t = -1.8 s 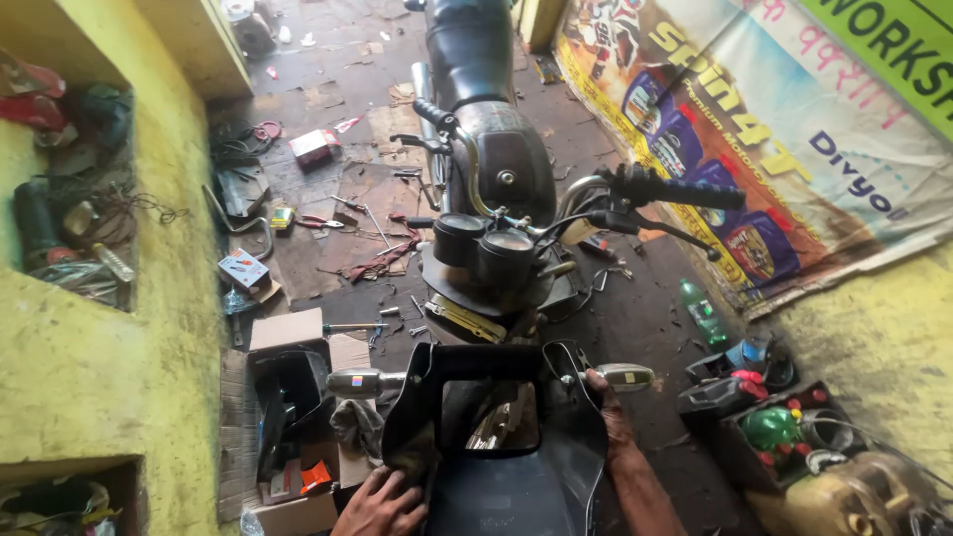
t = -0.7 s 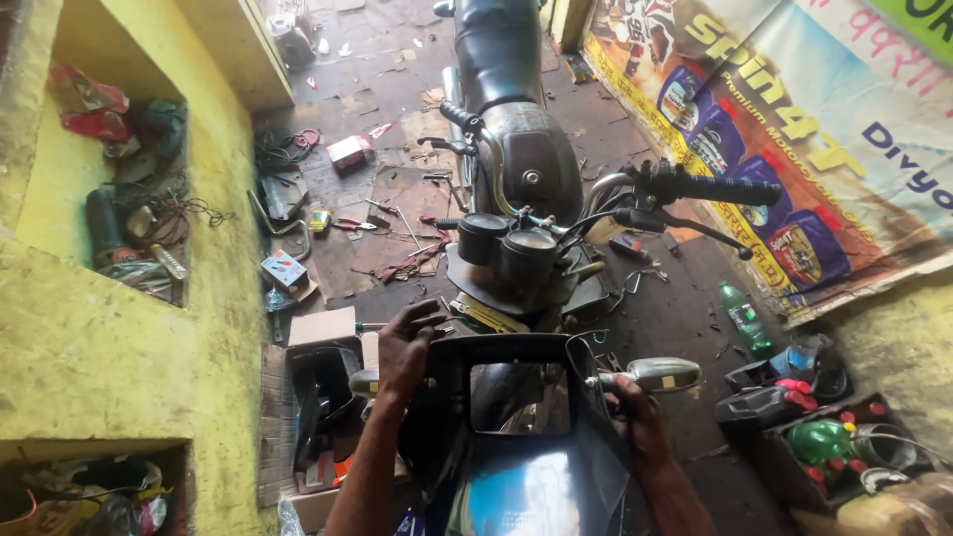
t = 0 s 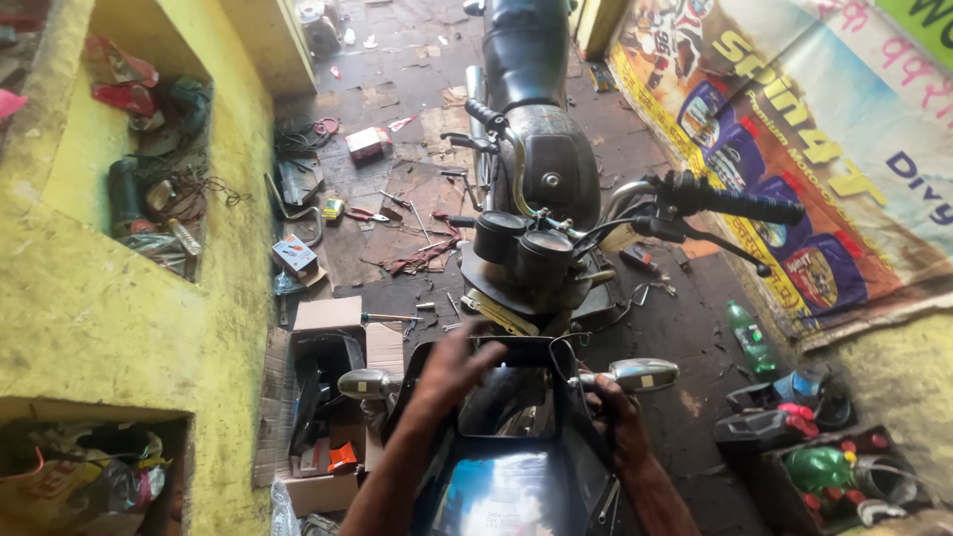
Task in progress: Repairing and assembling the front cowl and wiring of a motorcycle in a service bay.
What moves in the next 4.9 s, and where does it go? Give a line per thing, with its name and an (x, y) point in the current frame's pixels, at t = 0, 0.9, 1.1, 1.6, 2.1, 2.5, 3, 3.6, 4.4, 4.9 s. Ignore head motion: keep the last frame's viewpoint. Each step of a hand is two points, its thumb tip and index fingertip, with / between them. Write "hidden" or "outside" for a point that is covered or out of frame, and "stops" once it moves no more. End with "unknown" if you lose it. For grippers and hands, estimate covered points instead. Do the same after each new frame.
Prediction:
black front cowl with turn indicators: (506, 432) (498, 433) (498, 430) (495, 450) (489, 444) (492, 448) (489, 417) (488, 402) (485, 401) (490, 394)
motorcycle handlebar with gauges: (548, 225) (548, 225) (548, 225) (548, 225) (548, 225) (548, 225) (548, 225) (548, 225) (536, 238) (514, 247)
thin green-tipped indicator wire: hidden (529, 376) (528, 374) (524, 408) (520, 450) (531, 464) hidden hidden hidden hidden
left hand: (494, 343)/(487, 314) (489, 326)/(509, 330) (485, 343)/(499, 344) (489, 410)/(492, 402) (488, 495)/(490, 485) (449, 517)/(461, 504) (444, 478)/(457, 467) (453, 447)/(461, 444) (440, 447)/(460, 441) (475, 455)/(480, 443)
right hand: (601, 380)/(575, 369) (597, 384)/(563, 371) (593, 380)/(580, 387) (585, 403)/(571, 407) (589, 413)/(572, 418) (587, 415)/(568, 420) (585, 405)/(561, 413) (671, 300)/(712, 279) (679, 253)/(729, 237) (657, 239)/(689, 216)

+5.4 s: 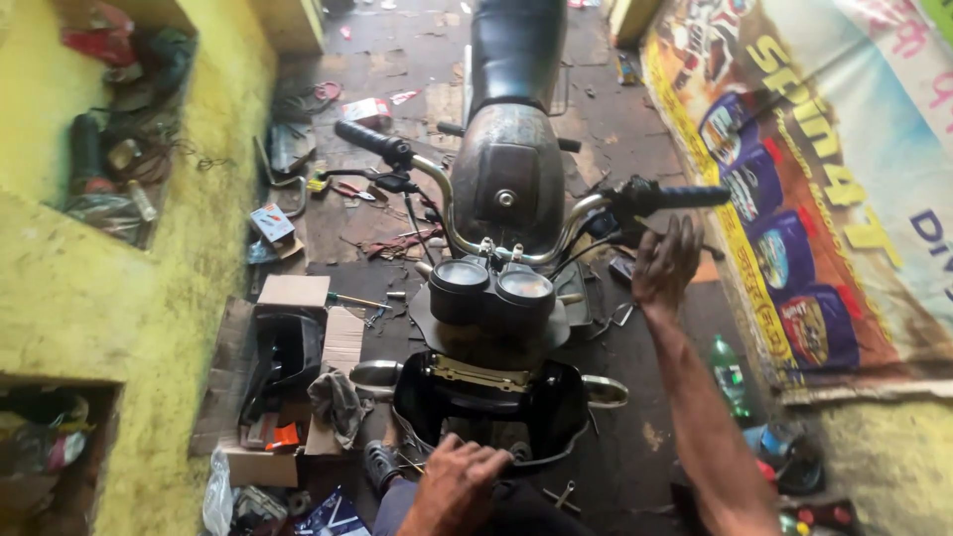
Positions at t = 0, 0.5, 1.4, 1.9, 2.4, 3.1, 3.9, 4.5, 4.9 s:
black front cowl with turn indicators: (488, 414) (501, 443) (510, 453) (506, 459) (502, 454) (506, 443) stops
motorcycle handlebar with gauges: (502, 256) (536, 266) stops
left hand: (494, 476)/(506, 454) (498, 508)/(511, 491) (480, 433)/(481, 430) (445, 399)/(438, 399) (447, 380)/(446, 381) (438, 340)/(442, 347) (442, 352)/(456, 355) (446, 355)/(460, 362) (442, 348)/(454, 356)
right hand: (649, 234)/(676, 214) (531, 385)/(528, 374) (579, 414)/(573, 404) (576, 409)/(564, 392) (571, 410)/(568, 390) (583, 402)/(582, 383) (579, 417)/(572, 401) (566, 424)/(558, 411) (576, 415)/(576, 409)

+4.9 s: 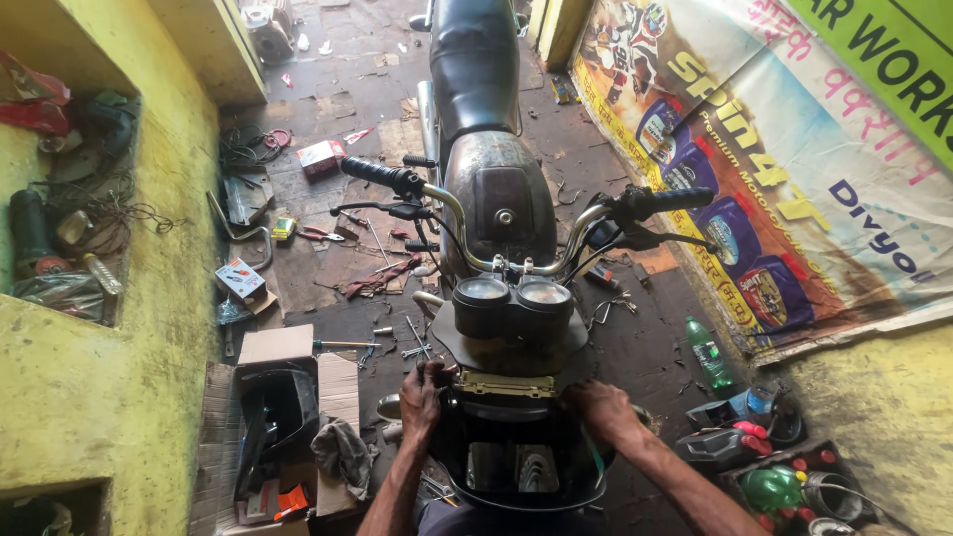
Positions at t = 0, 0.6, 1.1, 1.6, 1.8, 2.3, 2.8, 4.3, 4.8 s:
black front cowl with turn indicators: (511, 447) (519, 431) (515, 416) (520, 414) (520, 417) (538, 410) (527, 407) (516, 422) (526, 427)
thin green-tipped indicator wire: (593, 447) (628, 381) (610, 357) (616, 359) (619, 359) (640, 361) (622, 363) hidden hidden
left hand: (429, 361)/(442, 368) (427, 351)/(437, 357) (425, 329)/(433, 343) (423, 325)/(431, 346) (422, 329)/(432, 344) (429, 335)/(435, 361) (426, 335)/(434, 343) (425, 359)/(434, 350) (441, 364)/(459, 362)
right hand: (568, 409)/(567, 403) (594, 354)/(576, 367) (588, 351)/(576, 354) (590, 346)/(578, 343) (589, 349)/(576, 347) (605, 338)/(596, 333) (601, 338)/(597, 340) (650, 334)/(625, 323) (581, 390)/(575, 381)

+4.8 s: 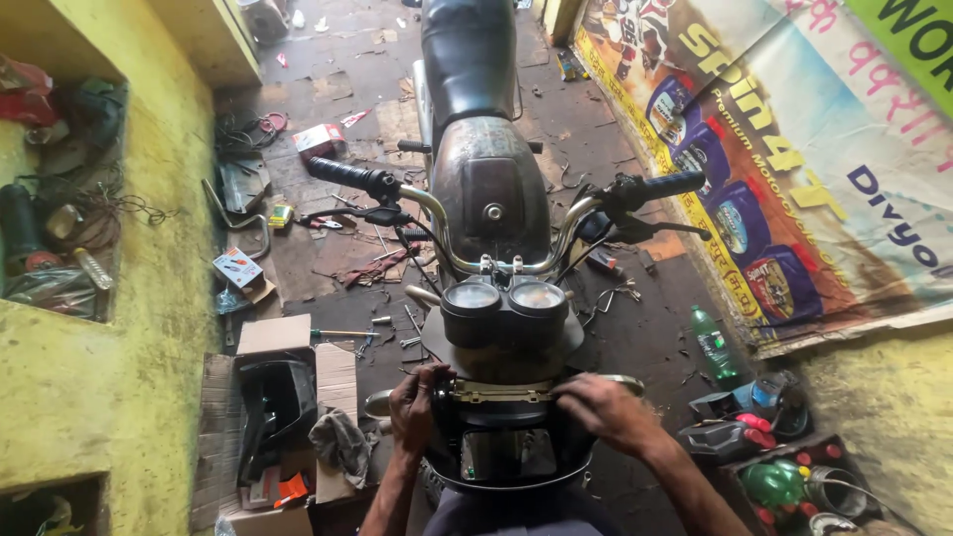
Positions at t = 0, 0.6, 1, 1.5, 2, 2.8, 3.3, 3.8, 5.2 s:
left hand: (424, 368)/(444, 366) (442, 373)/(456, 370) (442, 372)/(454, 367) (455, 367)/(467, 367) (453, 369)/(464, 373) (477, 369)/(483, 365) (495, 380)/(490, 371) (505, 388)/(506, 383) (520, 392)/(524, 383)
right hand: (567, 395)/(562, 385) (539, 434)/(533, 398) (544, 431)/(526, 393) (542, 452)/(515, 419) (540, 437)/(519, 404) (555, 403)/(552, 393) (551, 387)/(564, 358) (559, 391)/(552, 379) (541, 393)/(534, 381)

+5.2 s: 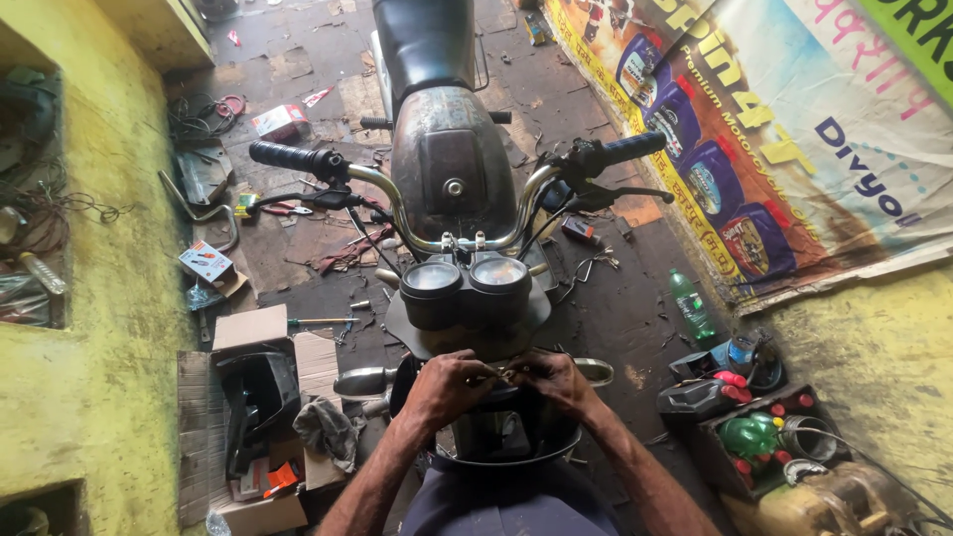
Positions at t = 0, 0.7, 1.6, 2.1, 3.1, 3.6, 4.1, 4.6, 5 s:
left hand: (490, 382)/(495, 372) (491, 388)/(491, 380) (499, 389)/(499, 385) (496, 387)/(501, 379) (481, 415)/(493, 410) (484, 411)/(493, 404) (464, 378)/(464, 364) (486, 380)/(484, 375) (486, 384)/(483, 373)

